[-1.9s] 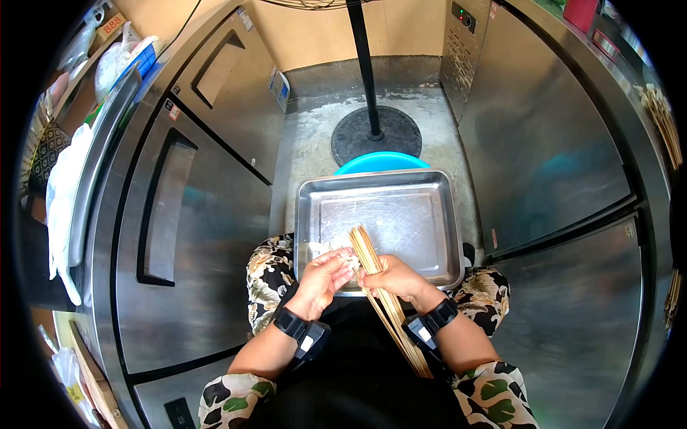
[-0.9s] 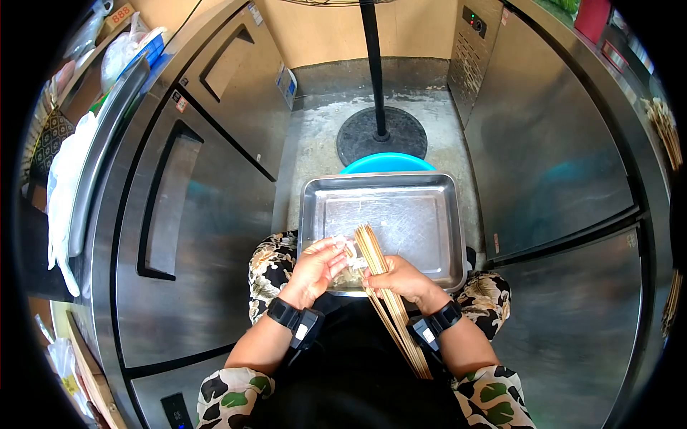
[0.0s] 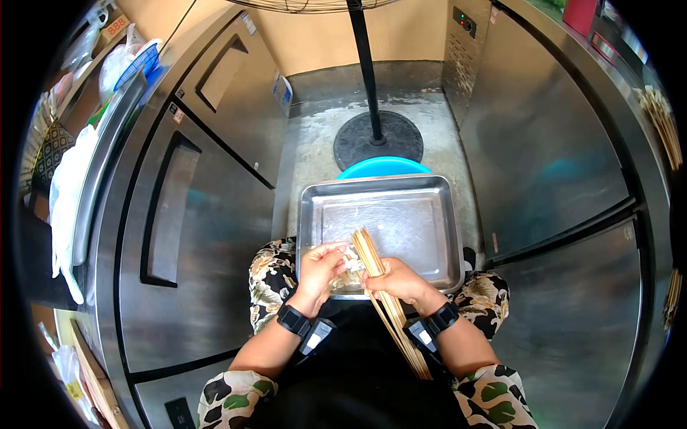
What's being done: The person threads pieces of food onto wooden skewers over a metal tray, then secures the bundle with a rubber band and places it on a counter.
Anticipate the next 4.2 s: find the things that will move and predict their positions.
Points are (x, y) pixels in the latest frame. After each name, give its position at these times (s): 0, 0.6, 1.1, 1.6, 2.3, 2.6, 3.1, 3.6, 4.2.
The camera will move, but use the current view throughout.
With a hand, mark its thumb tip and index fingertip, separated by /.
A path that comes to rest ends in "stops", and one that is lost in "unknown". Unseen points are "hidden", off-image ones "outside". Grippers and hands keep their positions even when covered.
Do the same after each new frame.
pale food piece: (349, 255) (358, 260) (364, 268) (363, 270) hidden hidden hidden hidden hidden
left hand: (343, 248)/(346, 244) (356, 257)/(360, 251) (365, 265)/(362, 264) (361, 260)/(359, 262) (357, 250)/(359, 251) (362, 251)/(361, 251) (359, 256)/(357, 256) (357, 257)/(352, 240) (313, 240)/(318, 233)
right hand: (363, 284)/(365, 282) (370, 296)/(368, 285) (370, 293)/(370, 283) (369, 288)/(368, 280) (372, 278)/(366, 277) (367, 280)/(362, 280) (369, 280)/(367, 280) stops

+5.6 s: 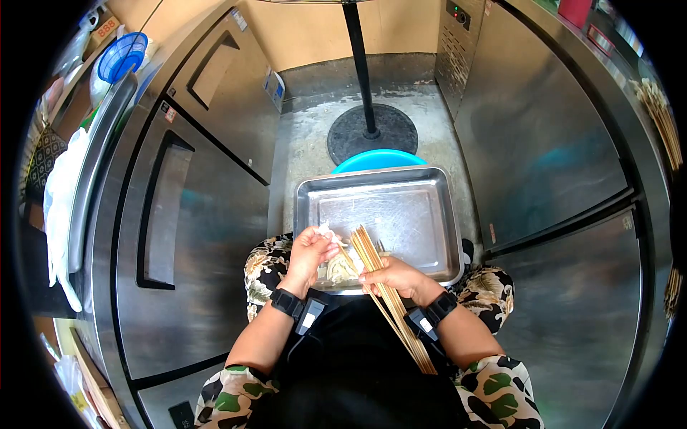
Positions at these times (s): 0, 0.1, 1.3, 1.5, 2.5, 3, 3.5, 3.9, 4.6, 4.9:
pale food piece: (330, 235) (329, 235) (330, 236) (331, 236) (334, 239) (331, 239) (334, 238) (336, 238) (342, 246) (343, 247)

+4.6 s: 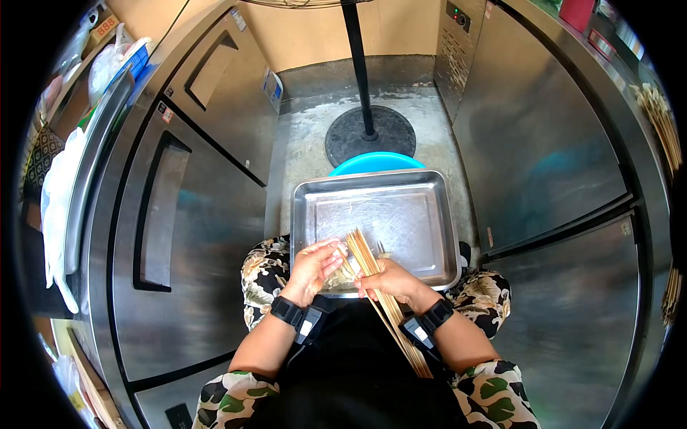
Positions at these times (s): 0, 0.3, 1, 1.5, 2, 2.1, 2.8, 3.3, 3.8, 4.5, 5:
pale food piece: (339, 250) (340, 251) (341, 251) (339, 253) (337, 249) (337, 249) (340, 250) (348, 255) (340, 248) (349, 258) (356, 265)
left hand: (334, 245)/(337, 240) (332, 245)/(338, 242) (334, 246)/(338, 242) (335, 242)/(346, 250) (331, 242)/(338, 240) (331, 242)/(339, 240) (333, 248)/(336, 241) (344, 254)/(347, 246) (339, 243)/(339, 239) (342, 248)/(346, 245) (351, 261)/(352, 253)

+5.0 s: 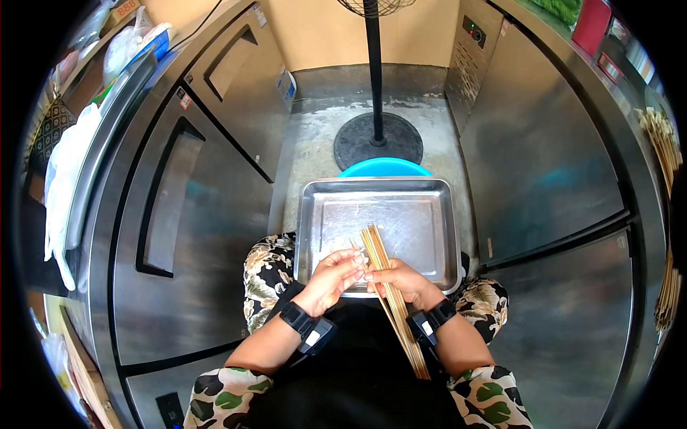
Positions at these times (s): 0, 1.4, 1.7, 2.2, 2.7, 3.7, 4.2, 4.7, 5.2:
pale food piece: hidden hidden hidden hidden (324, 258) (336, 249) (340, 245) stops
left hand: (357, 260)/(359, 253) (323, 271)/(321, 268) (325, 274)/(323, 273) (335, 273)/(345, 262) (314, 265)/(319, 259) (330, 250)/(334, 247) (338, 241)/(342, 241) (341, 240)/(345, 241) (344, 246)/(347, 242)

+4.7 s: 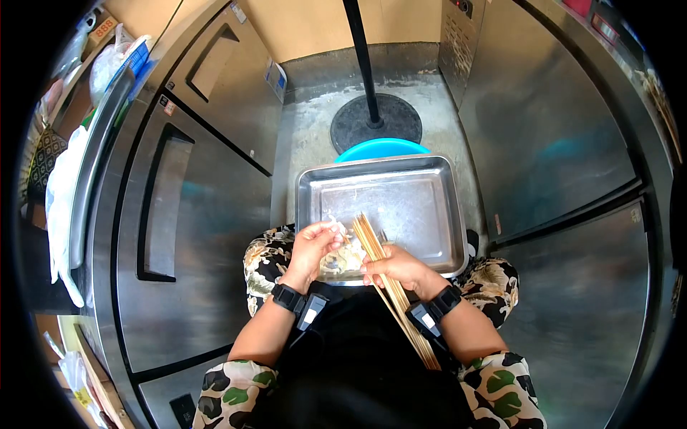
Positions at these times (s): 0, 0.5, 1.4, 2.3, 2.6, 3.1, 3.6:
pale food piece: (337, 230) (340, 234) (341, 229) (355, 248) (360, 253) (364, 250) hidden
left hand: (336, 228)/(341, 228) (338, 234)/(342, 229) (336, 227)/(338, 218) (350, 243)/(353, 242) (354, 246)/(357, 244) (361, 240)/(362, 239) (359, 234)/(360, 231)

